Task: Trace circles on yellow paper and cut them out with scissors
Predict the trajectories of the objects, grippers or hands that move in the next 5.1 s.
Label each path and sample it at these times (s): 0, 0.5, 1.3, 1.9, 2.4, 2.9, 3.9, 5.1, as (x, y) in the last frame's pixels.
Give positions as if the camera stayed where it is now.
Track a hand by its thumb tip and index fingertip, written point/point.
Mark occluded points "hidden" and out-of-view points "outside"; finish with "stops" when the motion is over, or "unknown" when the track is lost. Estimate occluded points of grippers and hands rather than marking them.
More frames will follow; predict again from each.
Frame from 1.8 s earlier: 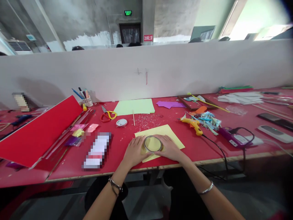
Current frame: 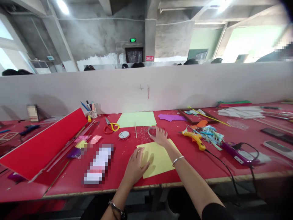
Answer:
yellow paper sheet: (158, 159) (160, 162) (163, 185) (150, 164) (146, 172) (143, 172) (129, 169) (148, 179)
left hand: (148, 162)/(145, 148) (147, 159)/(146, 149) (148, 161)/(145, 170) (146, 147)/(138, 157) (144, 153)/(134, 161) (140, 153)/(130, 162) (118, 150)/(109, 159) (143, 153)/(145, 149)
right hand: (151, 133)/(155, 124) (156, 149)/(154, 139) (161, 158)/(160, 165) (147, 147)/(149, 153) (146, 153)/(148, 159) (142, 154)/(144, 160) (152, 153)/(154, 157) (151, 157)/(154, 162)

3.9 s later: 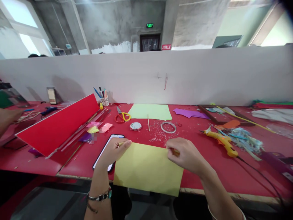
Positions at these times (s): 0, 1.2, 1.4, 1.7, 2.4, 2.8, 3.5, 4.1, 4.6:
yellow paper sheet: (149, 168) (172, 184) (174, 186) (179, 189) (184, 175) (177, 167) (173, 170) (172, 182) (172, 192)
left hand: (132, 141)/(121, 149) (161, 148)/(163, 144) (166, 154)/(163, 157) (158, 154)/(158, 158) (121, 135)/(126, 124) (111, 143)/(115, 130) (119, 142)/(111, 129) (155, 152)/(153, 158) (157, 161)/(153, 170)
right hand: (171, 151)/(174, 155) (169, 154)/(173, 161) (168, 155)/(175, 163) (169, 155)/(180, 163) (184, 147)/(188, 155) (183, 145)/(186, 152) (178, 146)/(176, 152) (169, 149)/(169, 155) (163, 160)/(163, 166)

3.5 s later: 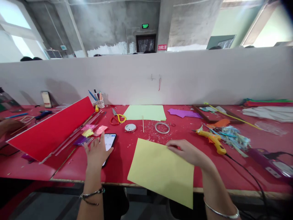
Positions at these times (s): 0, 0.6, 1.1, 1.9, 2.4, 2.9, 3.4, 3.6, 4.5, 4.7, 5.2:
yellow paper sheet: (163, 170) (161, 182) (161, 191) (145, 202) (153, 205) (153, 213) (164, 205) (168, 198) (159, 215) (150, 213) (148, 196)
left hand: (112, 144)/(104, 132) (146, 153)/(145, 160) (148, 162)/(145, 171) (135, 172)/(130, 181) (135, 171)/(136, 176) (146, 175)/(145, 181) (120, 167)/(122, 173) (120, 168)/(125, 165) (149, 183)/(140, 197) (137, 182)/(125, 194) (140, 184)/(133, 194)
right hand: (167, 147)/(166, 152) (160, 150)/(160, 155) (153, 161)/(153, 166) (186, 160)/(184, 165) (156, 171)/(157, 175) (152, 175)/(155, 180) (166, 167)/(171, 176) (168, 169)/(171, 177) (167, 179)/(168, 185) (176, 174)/(178, 180) (169, 173)/(162, 163)

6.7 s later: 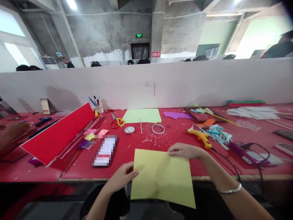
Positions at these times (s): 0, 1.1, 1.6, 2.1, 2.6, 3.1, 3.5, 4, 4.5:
yellow paper sheet: (163, 176) (150, 153) (153, 153) (148, 156) (152, 153) (150, 156) (152, 161) (146, 155) (151, 164)
thin white tape roll: (158, 128) (146, 149) (156, 123) stops
left hand: (140, 169)/(144, 164) (138, 150)/(135, 145) (137, 153)/(139, 157) (134, 151)/(137, 156) (133, 149)/(140, 150) (140, 153)/(137, 144) (143, 155)/(143, 149) (138, 160)/(143, 157) (142, 164)/(145, 157)
right hand: (167, 154)/(170, 161) (153, 155)/(151, 156) (158, 130)/(154, 124) (150, 185)/(145, 164) (154, 162)/(156, 167) (143, 161)/(159, 166) (144, 158)/(154, 169) (141, 174)/(144, 163) (149, 158)/(152, 166)

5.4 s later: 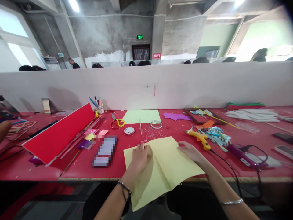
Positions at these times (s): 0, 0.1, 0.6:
left hand: (149, 153)/(149, 148) (150, 153)/(149, 145) (112, 143)/(115, 143)

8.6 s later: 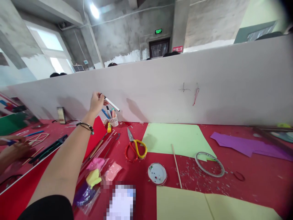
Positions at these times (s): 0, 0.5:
white marker pen: (111, 104) (121, 97)
left hand: (105, 94)/(105, 93) (115, 100)/(109, 102)

